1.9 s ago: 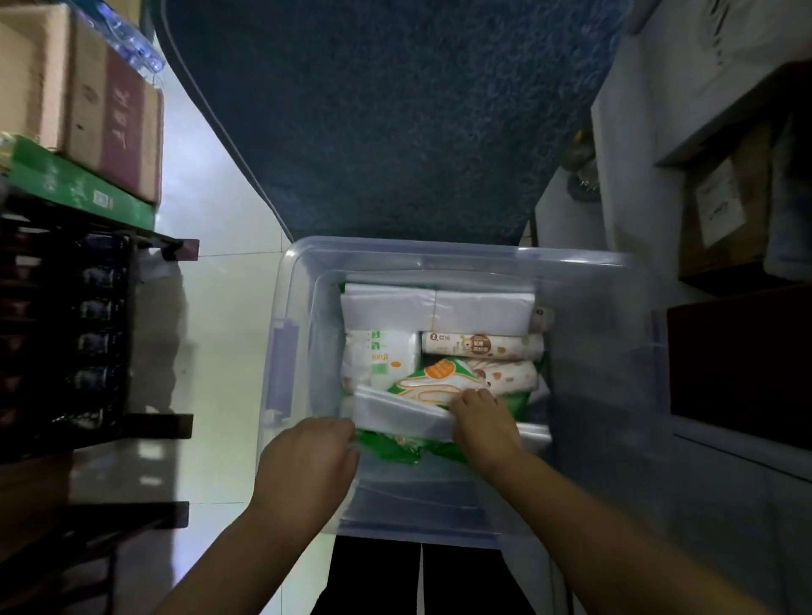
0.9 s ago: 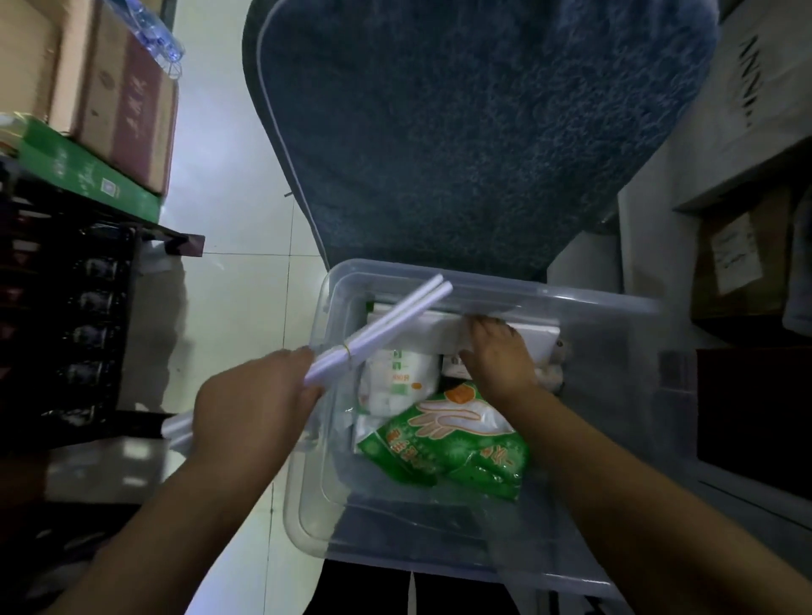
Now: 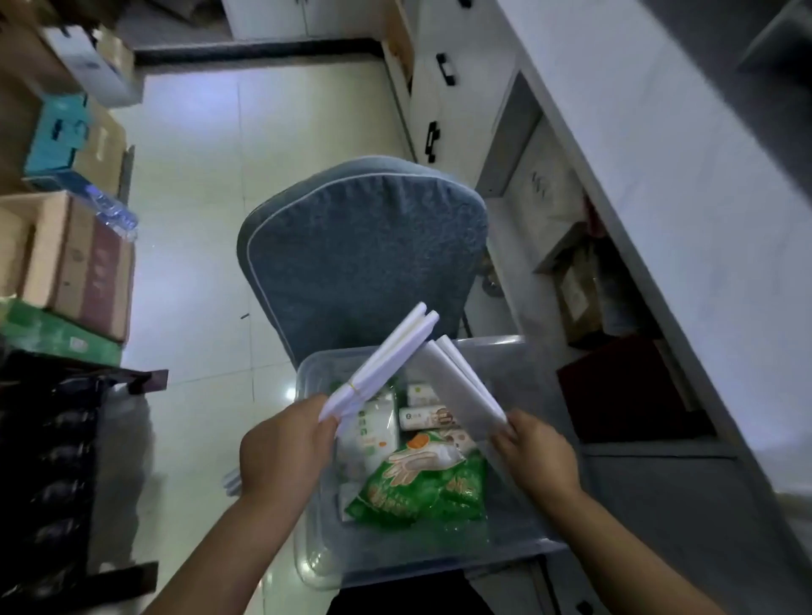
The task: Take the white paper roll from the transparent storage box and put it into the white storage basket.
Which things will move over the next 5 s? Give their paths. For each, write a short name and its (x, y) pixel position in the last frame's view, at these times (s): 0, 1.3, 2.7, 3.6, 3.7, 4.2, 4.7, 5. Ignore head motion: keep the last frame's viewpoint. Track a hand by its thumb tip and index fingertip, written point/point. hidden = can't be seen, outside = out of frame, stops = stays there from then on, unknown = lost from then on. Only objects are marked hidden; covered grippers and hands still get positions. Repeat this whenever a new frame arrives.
banded bundle of white plastic bags: (340, 399) outside hidden hidden outside outside outside outside
banded bundle of white plastic bags: (472, 403) outside outside outside outside outside outside outside
left hand: (329, 412)/(327, 422) outside outside outside outside outside outside outside
right hand: (493, 431)/(500, 429) outside outside outside outside outside outside outside

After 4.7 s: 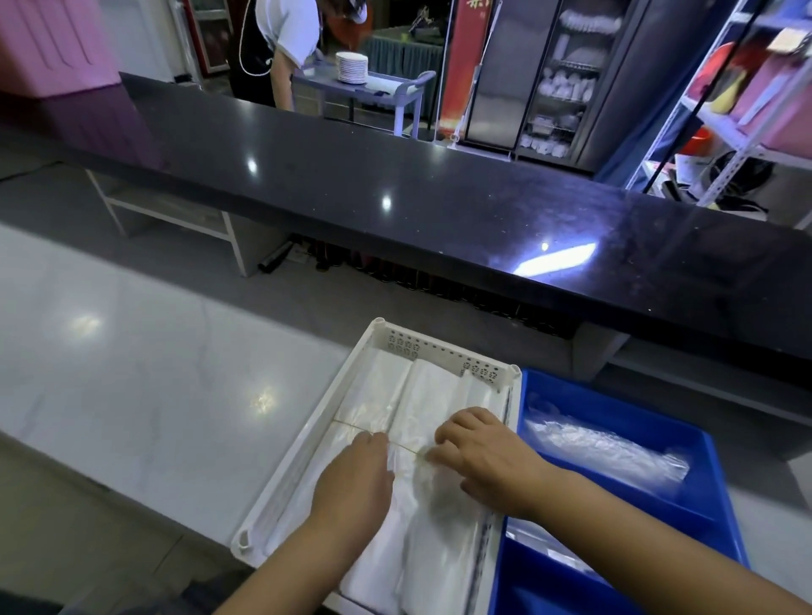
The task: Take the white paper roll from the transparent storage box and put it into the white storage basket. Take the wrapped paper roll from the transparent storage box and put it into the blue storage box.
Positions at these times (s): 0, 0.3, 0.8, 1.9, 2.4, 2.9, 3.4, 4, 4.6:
left hand: (387, 458)/(388, 434) (427, 470)/(426, 442) (328, 496)/(328, 474) outside outside outside outside outside outside
right hand: (465, 473)/(425, 455) (459, 441)/(428, 413) (394, 451)/(373, 444) outside outside outside outside outside outside

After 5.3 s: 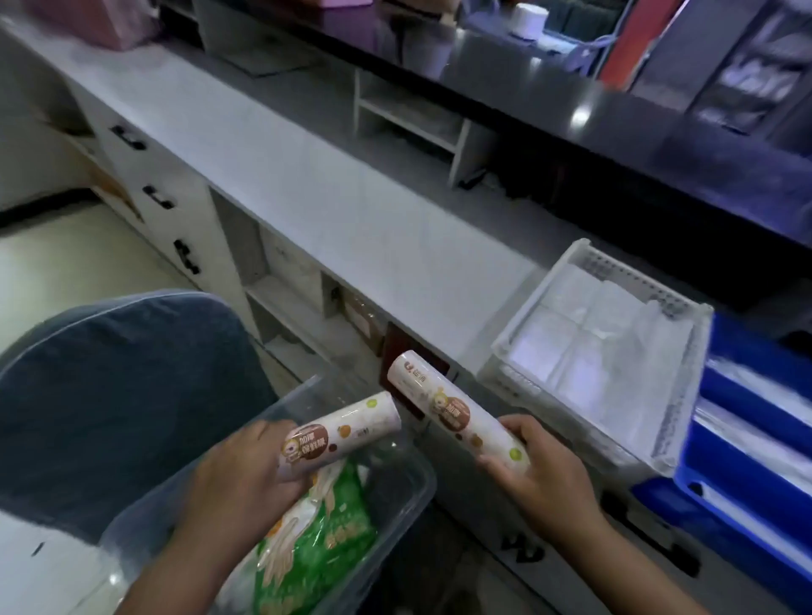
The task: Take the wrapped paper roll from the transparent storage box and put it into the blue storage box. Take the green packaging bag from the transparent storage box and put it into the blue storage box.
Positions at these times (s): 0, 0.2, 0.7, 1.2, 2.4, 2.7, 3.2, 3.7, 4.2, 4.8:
wrapped roll with printed label: (330, 435) (442, 410) (637, 411) (686, 407) (802, 451) outside (801, 553) hidden hidden hidden
wrapped roll with printed label: (457, 413) (614, 413) outside outside outside outside outside hidden hidden hidden
clear plastic film roll: hidden (803, 561) (803, 561) (803, 561) outside outside outside outside outside (799, 475)
left hand: (317, 469)/(308, 439) (420, 456)/(422, 407) (615, 452)/(617, 408) (673, 449)/(671, 401) (796, 475)/(775, 421) (806, 529)/(808, 501) (774, 529)/(781, 510) (731, 397)/(738, 397) (717, 402)/(711, 398) (525, 458)/(525, 459)
right hand: (473, 464)/(486, 437) (628, 468)/(645, 432) outside outside outside outside outside (762, 497)/(765, 443) (746, 490)/(733, 443) (634, 447)/(606, 426)

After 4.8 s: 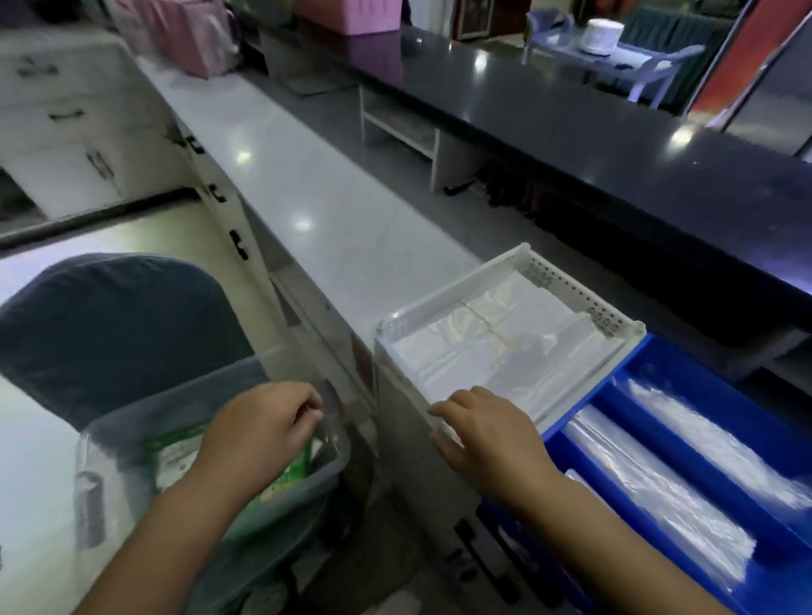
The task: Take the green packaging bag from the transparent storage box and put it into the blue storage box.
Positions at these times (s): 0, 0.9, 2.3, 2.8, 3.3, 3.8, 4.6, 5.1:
green disposable glove packet: hidden (93, 451) (153, 396) outside outside (13, 441) (142, 357) (333, 371)
green and white glove packet: hidden (166, 466) (166, 466) (166, 466) (163, 463) (91, 399) (135, 339) (330, 353)
left hand: (319, 410)/(321, 412) (33, 437)/(44, 434) (140, 420)/(142, 425) outside outside outside/(3, 447) (140, 326)/(147, 319) (319, 320)/(324, 315)
right hand: (429, 427)/(425, 408) (200, 434)/(211, 426) (199, 405)/(195, 411) (192, 456)/(185, 452) (180, 476)/(200, 476) (124, 428)/(120, 415) (169, 375)/(208, 325) (351, 398)/(367, 379)

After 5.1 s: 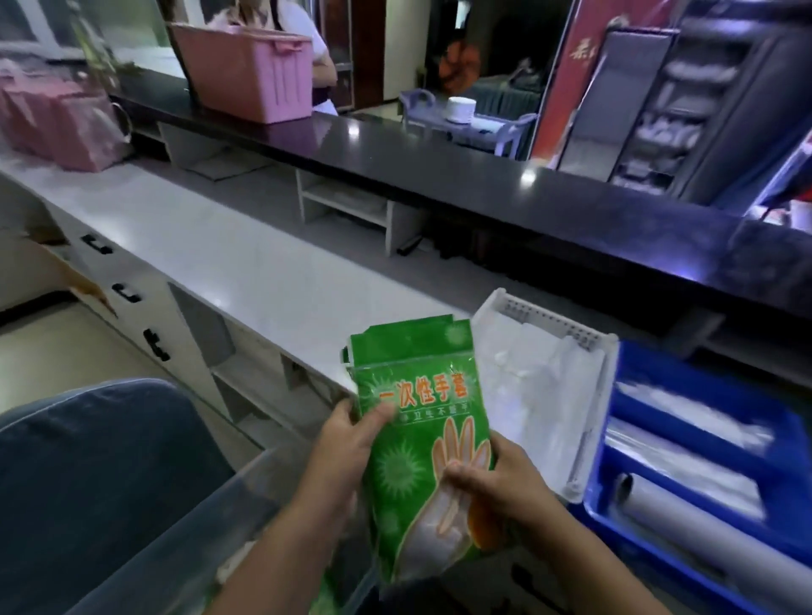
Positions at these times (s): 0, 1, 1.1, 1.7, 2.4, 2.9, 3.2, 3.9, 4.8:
green disposable glove packet: (425, 454) outside outside outside (753, 342) (714, 372) (712, 375) (796, 327) (796, 327)
green and white glove packet: (422, 437) outside outside outside (748, 340) (709, 370) (707, 372) (789, 319) (789, 319)
bunch of clear plastic gloves: (695, 416) (695, 416) (711, 424) (685, 433) (586, 308) (576, 310) (598, 314) (681, 406) (668, 421)
left hand: (394, 408)/(388, 401) (704, 396)/(700, 381) (707, 404)/(702, 385) (660, 401)/(664, 406) (576, 317)/(583, 316) (570, 324)/(578, 325) (591, 326)/(602, 327) (728, 388)/(745, 387) (650, 397)/(658, 398)
right hand: (442, 475)/(451, 451) outside outside outside (751, 375)/(774, 382) (712, 383)/(704, 366) (712, 378)/(704, 359) (748, 372)/(743, 355) (716, 428)/(715, 434)

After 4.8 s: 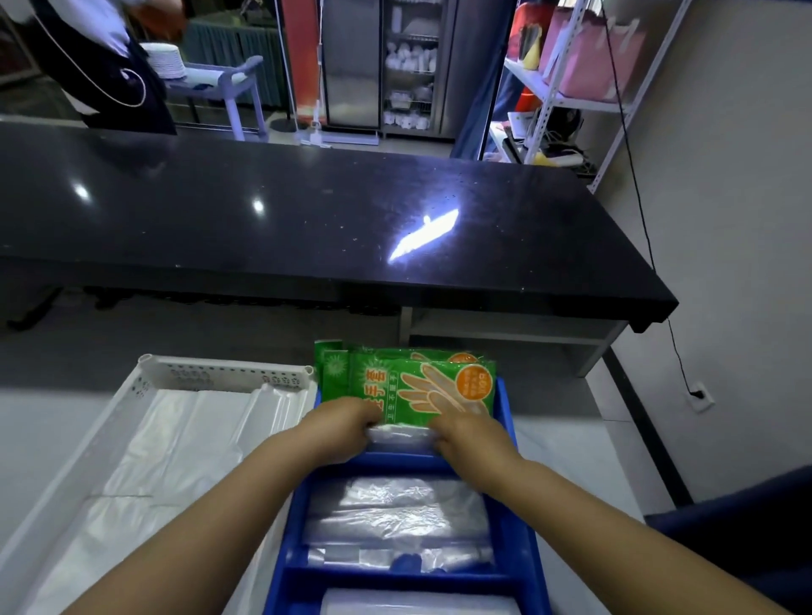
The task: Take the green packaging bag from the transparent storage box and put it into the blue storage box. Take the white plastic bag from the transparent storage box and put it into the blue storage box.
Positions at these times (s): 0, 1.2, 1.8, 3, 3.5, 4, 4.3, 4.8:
green disposable glove packet: (409, 387) (416, 395) (432, 393) outside hidden hidden hidden hidden
green and white glove packet: (409, 361) (418, 374) (443, 375) hidden hidden hidden hidden hidden
left hand: (364, 435)/(371, 434) (352, 383)/(362, 356) (369, 378)/(383, 349) unknown
right hand: (437, 441)/(437, 449) (479, 384)/(477, 363) (479, 385)/(479, 357) outside outside outside outside outside

